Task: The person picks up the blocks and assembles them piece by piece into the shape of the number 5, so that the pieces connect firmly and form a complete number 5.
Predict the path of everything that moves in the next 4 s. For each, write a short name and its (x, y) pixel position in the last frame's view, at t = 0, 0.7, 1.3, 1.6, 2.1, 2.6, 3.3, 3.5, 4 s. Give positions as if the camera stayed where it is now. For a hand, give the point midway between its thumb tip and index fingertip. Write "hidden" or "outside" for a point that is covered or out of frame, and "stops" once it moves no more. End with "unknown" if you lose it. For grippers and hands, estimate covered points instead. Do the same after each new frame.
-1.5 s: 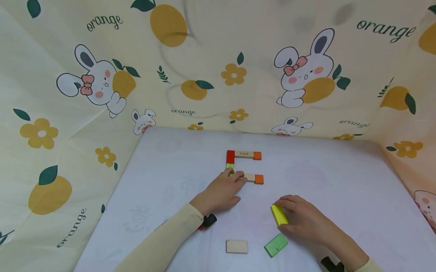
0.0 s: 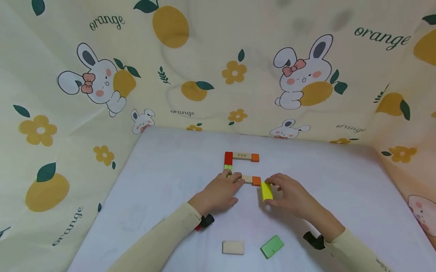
yellow rectangular block: (267, 192) (265, 192) (261, 192) (259, 192) stops
right hand: (269, 192) (268, 194) (264, 193) (261, 193) (260, 193) (261, 181) stops

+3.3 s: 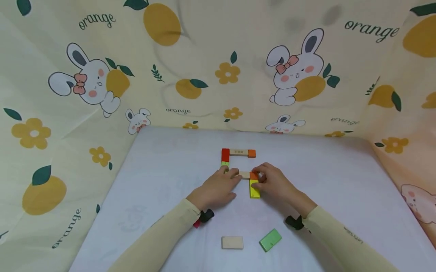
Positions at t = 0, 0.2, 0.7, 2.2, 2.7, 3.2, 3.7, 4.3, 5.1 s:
green rectangular block: (270, 240) (270, 240) (270, 240) (270, 240) (270, 240) (272, 239) (260, 224) (251, 205) (251, 206)
right hand: (256, 179) (256, 179) (256, 179) (272, 185) (264, 193) (262, 196) (262, 195) (263, 193) (262, 197)

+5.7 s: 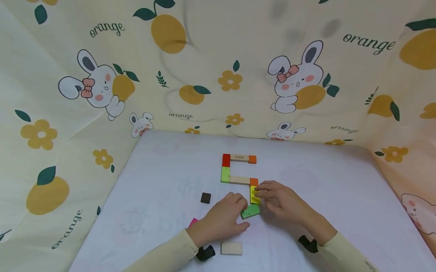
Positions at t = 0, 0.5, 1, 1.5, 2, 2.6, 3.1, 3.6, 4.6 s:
short plain wooden block: (232, 248) (232, 248) (233, 248) (231, 226) (231, 215) stops
dark brown square block: (206, 198) (206, 198) (206, 198) (206, 198) (206, 198) (206, 198) (206, 198) (208, 197) (220, 201)
left hand: (251, 219) (237, 247) (239, 250) (237, 228) (236, 214) (238, 211) (212, 197) (214, 197) (225, 201)
right hand: (263, 200) (263, 215) (264, 216) (264, 217) (264, 217) (263, 217) (257, 215) (248, 221) (248, 221)

